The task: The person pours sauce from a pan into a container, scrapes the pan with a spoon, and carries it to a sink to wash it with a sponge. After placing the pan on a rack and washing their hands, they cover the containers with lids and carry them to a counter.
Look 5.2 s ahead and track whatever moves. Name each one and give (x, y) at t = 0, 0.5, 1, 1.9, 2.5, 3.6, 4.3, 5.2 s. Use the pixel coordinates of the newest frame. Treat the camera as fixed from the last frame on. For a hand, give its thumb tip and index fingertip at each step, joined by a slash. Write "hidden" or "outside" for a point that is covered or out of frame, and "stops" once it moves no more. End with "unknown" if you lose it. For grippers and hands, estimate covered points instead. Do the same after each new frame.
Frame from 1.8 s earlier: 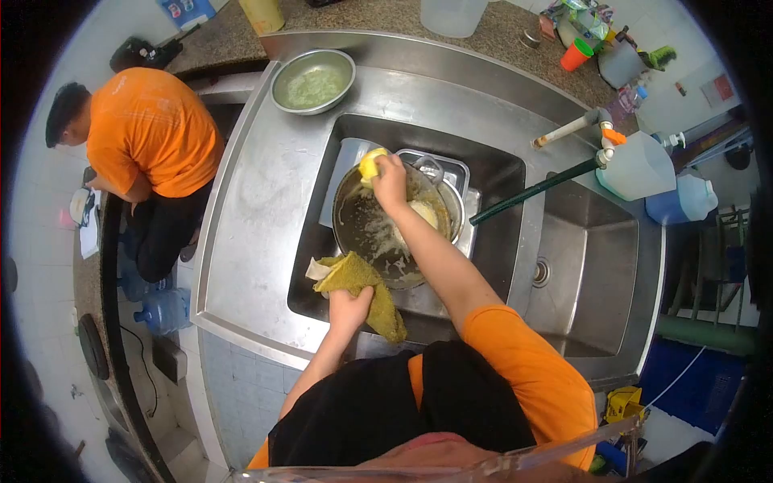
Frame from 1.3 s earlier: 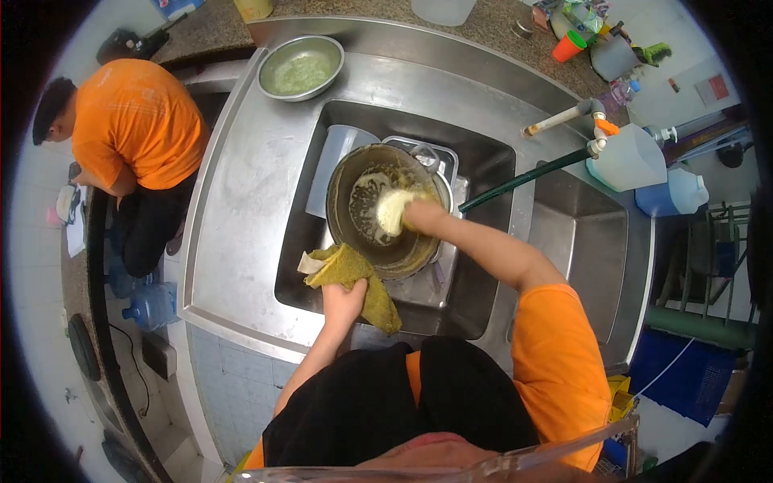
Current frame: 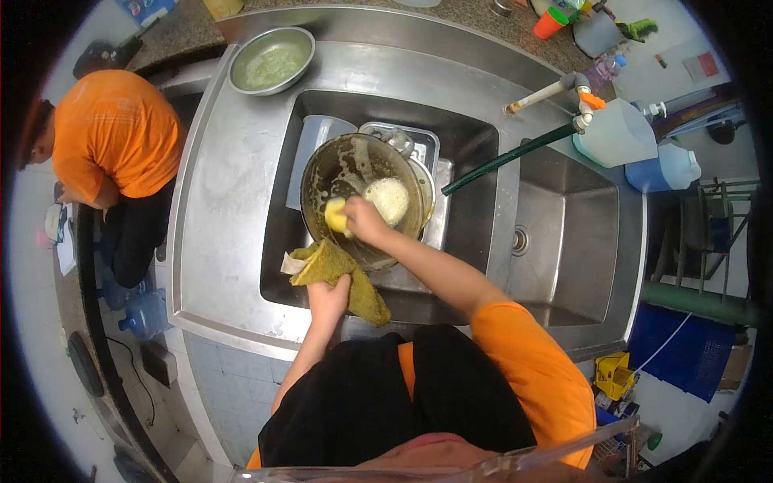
dark metal pan: (364, 200) (367, 211) (364, 213) (367, 211) (370, 208) (372, 213) (375, 212) (381, 210)
yellow sponge: (338, 216) (407, 196) (401, 249) (380, 172) (318, 179) (357, 162) (361, 254) hidden
right hand: (350, 221)/(341, 215) (411, 206)/(410, 206) (405, 248)/(403, 247) (392, 184)/(386, 183) (328, 187)/(324, 178) (372, 175)/(370, 172) (374, 264)/(362, 251) (571, 84)/(577, 93)

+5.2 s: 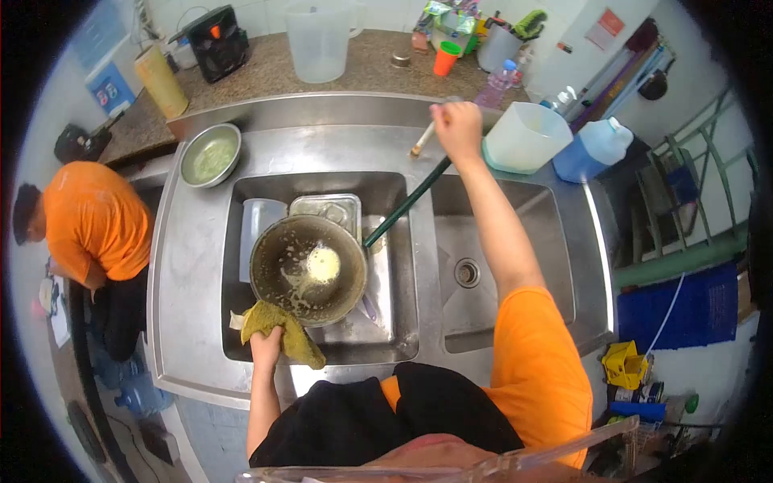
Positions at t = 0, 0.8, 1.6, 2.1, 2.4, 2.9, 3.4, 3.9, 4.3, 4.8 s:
dark metal pan: (308, 269) (306, 270) (298, 282) (299, 280) (299, 280) (304, 276) (305, 274) (304, 268) (309, 265) (306, 260)
green hose: (409, 203) (409, 203) (410, 192) (404, 190) (402, 188) (403, 185) (405, 188) (405, 189) (401, 191) (401, 194)
left hand: (278, 330)/(276, 327) (276, 326)/(275, 321) (274, 331)/(273, 325) (276, 330)/(278, 324) (277, 329)/(278, 326) (280, 328)/(283, 323) (280, 325)/(282, 321) (273, 310)/(279, 315) (278, 322)/(277, 315) (277, 320)/(274, 310)
right hand: (434, 109)/(444, 115) (440, 140)/(442, 135) (343, 244)/(349, 231) (326, 216)/(333, 222) (323, 211)/(326, 218) (323, 217)/(325, 218) (324, 216)/(327, 216) (341, 211)/(337, 216) (342, 218)/(334, 221) (344, 227)/(336, 231)

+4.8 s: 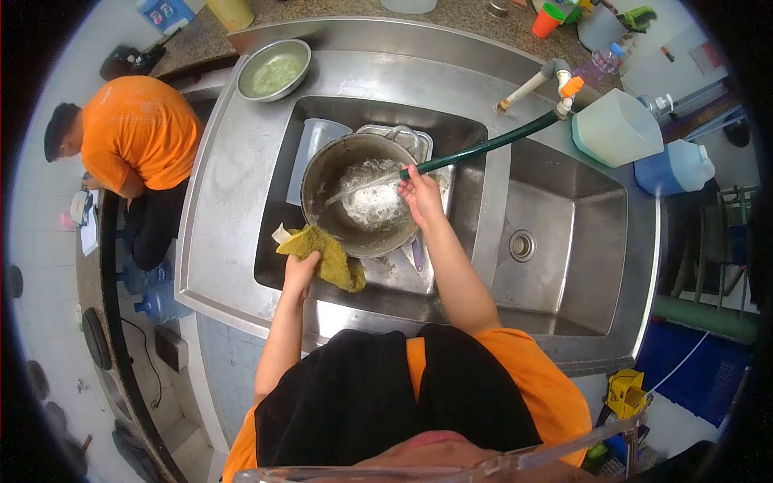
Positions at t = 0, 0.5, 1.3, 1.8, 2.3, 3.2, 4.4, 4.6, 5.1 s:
dark metal pan: (364, 194) (363, 195) (369, 196) (367, 196) (367, 196) (366, 196) (355, 197) (350, 193) (345, 194)
olive-yellow cloth: (322, 254) (326, 255) (336, 262) (335, 261) (335, 262) (337, 262) (319, 252) (301, 242) (309, 247)
left hand: (318, 253)/(317, 241) (323, 253)/(322, 245) (332, 261)/(333, 254) (332, 260)/(333, 253) (332, 260)/(333, 253) (334, 263)/(335, 255) (318, 252)/(318, 250) (306, 246)/(302, 242) (322, 255)/(316, 243)
right hand: (413, 167)/(403, 170) (398, 175)/(400, 165) (347, 227)/(327, 214) (366, 237)/(339, 236) (363, 234)/(337, 233) (353, 219)/(328, 207) (406, 202)/(402, 186) (432, 194)/(433, 193) (385, 164)/(397, 145)

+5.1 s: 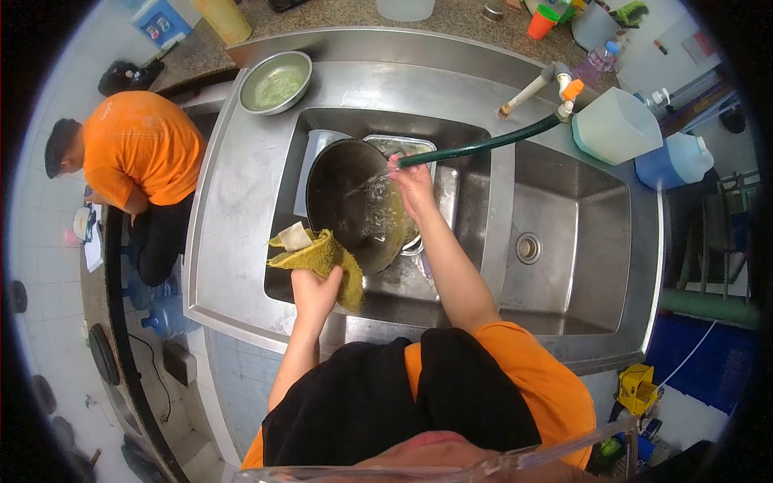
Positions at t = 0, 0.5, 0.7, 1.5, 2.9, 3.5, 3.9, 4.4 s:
dark metal pan: (356, 205) (361, 227) (371, 228) (376, 214) (541, 341) (630, 424) (625, 439) (626, 482)
olive-yellow cloth: (322, 260) (321, 276) (330, 276) (333, 261) (455, 328) (638, 404) (640, 425) (638, 473)
left hand: (336, 266)/(329, 255) (320, 278)/(318, 265) (324, 274)/(323, 262) (327, 253)/(330, 249) (471, 322)/(478, 289) (654, 408)/(657, 398) (645, 427)/(647, 421) (637, 475)/(640, 471)
right hand: (393, 173)/(404, 154) (391, 146)/(400, 157) (394, 151)/(402, 155) (397, 165)/(401, 165) outside outside outside outside

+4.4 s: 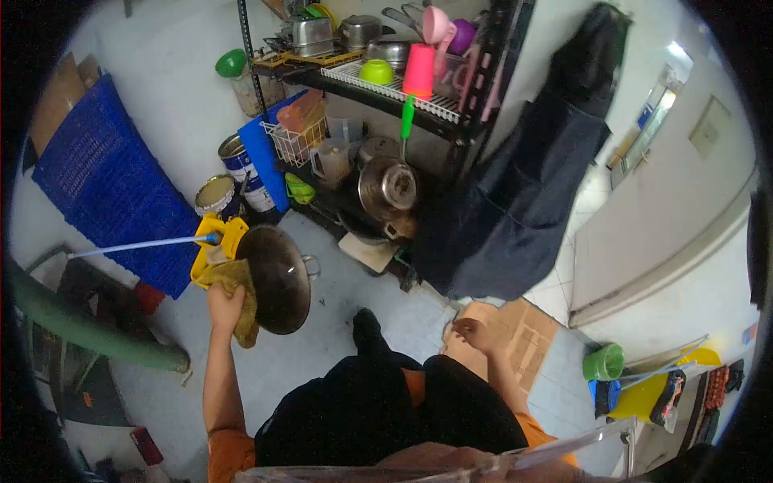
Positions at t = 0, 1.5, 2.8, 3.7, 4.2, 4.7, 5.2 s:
olive-yellow cloth: (236, 290) hidden outside hidden hidden hidden hidden
left hand: (239, 288)/(231, 289) (397, 175)/(400, 177) outside outside unknown
right hand: (455, 329)/(454, 326) (320, 358)/(325, 365) outside outside outside unknown

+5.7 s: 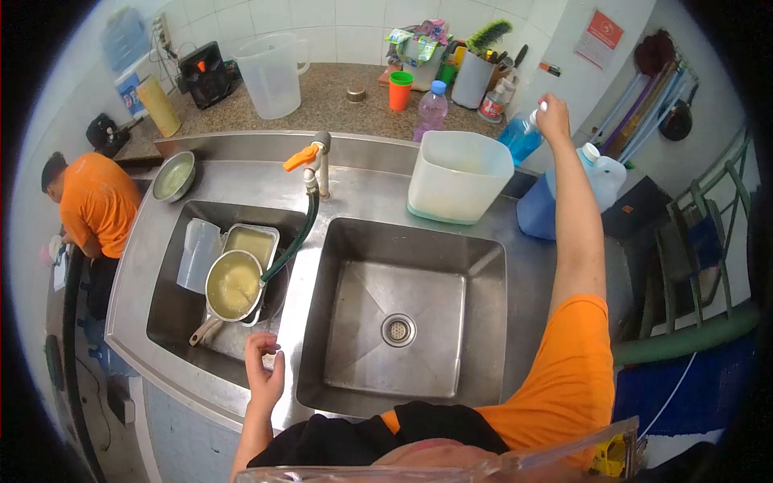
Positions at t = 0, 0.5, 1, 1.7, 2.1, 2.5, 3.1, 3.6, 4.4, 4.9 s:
blue soap pump bottle: (521, 138) (560, 261) (552, 366) (552, 357) stops
left hand: (279, 354)/(274, 342) (422, 385)/(429, 378) (555, 350)/(567, 350) (513, 383)/(540, 367) (179, 386)/(169, 386) (168, 311)/(192, 310) (226, 302)/(225, 303) (237, 305)/(241, 308) (236, 302)/(245, 304) (239, 301)/(244, 301)
right hand: (542, 108)/(542, 101) (609, 206)/(614, 203) (603, 339)/(602, 342) (522, 367)/(543, 331) (205, 376)/(207, 351) (191, 324)/(181, 299) (220, 289)/(231, 283) (223, 283)/(229, 289) (224, 288)/(228, 288) (226, 291)/(232, 288)

